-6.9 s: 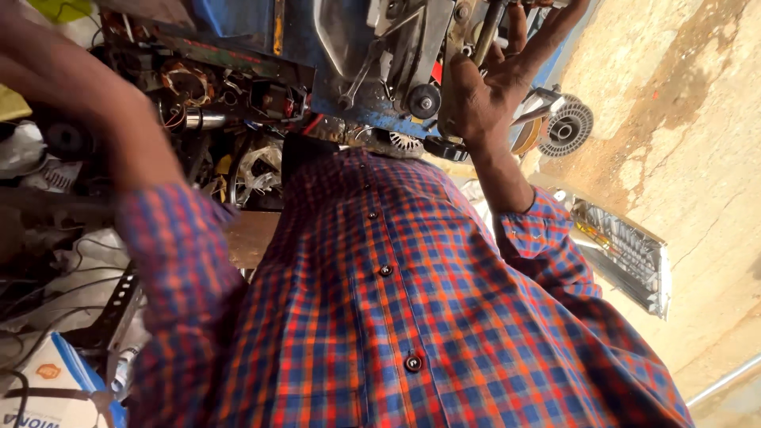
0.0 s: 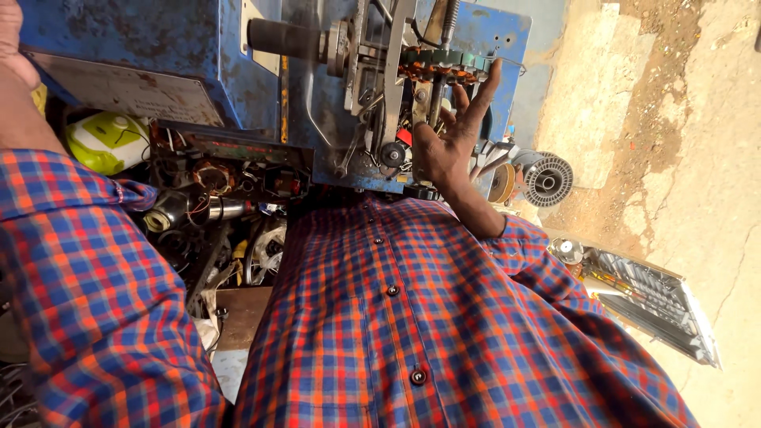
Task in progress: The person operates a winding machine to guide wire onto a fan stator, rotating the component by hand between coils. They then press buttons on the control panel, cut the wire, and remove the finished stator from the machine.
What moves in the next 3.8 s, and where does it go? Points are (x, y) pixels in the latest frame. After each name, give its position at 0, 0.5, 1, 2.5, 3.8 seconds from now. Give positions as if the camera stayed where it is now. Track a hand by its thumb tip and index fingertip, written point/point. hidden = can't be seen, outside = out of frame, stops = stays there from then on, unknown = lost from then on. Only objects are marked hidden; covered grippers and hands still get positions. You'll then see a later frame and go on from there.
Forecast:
green fan stator with copper coils: (444, 65) (444, 65) (469, 78) (496, 60) (481, 66)
right hand: (426, 130)/(499, 71) (443, 111)/(499, 79) (443, 105)/(468, 79) (466, 95)/(486, 48) (457, 84)/(479, 60)

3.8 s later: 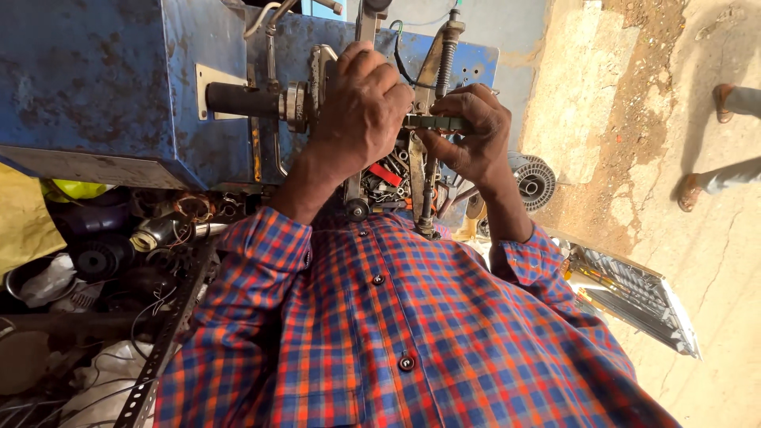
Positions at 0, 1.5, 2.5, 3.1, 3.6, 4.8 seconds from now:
green fan stator with copper coils: (438, 122) (437, 122) (432, 110) (425, 108) (422, 111) (415, 102)
bent metal winding arm: (277, 145) (277, 145) hidden (336, 194) (290, 146) (293, 157)
left hand: (406, 100)/(401, 102) (421, 92)/(407, 73) (338, 112)/(346, 101) (350, 114)/(357, 103) (344, 207)/(333, 181) (267, 122)/(257, 80)
right hand: (420, 134)/(438, 111) (447, 134)/(460, 119) (477, 114)/(440, 107) (467, 114)/(427, 106) (490, 55)/(429, 85) (391, 78)/(375, 94)

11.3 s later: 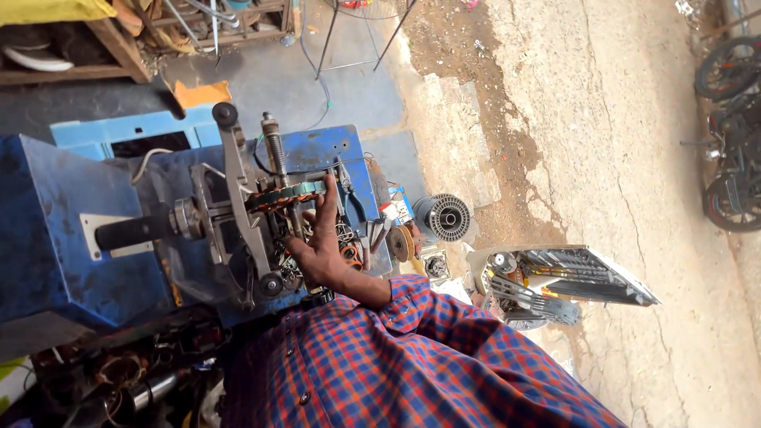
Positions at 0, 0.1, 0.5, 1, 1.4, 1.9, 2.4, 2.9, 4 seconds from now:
right hand: (294, 240)/(333, 178) (297, 238)/(335, 176) (296, 233)/(337, 173) (304, 245)/(342, 190) (302, 253)/(336, 190) stops

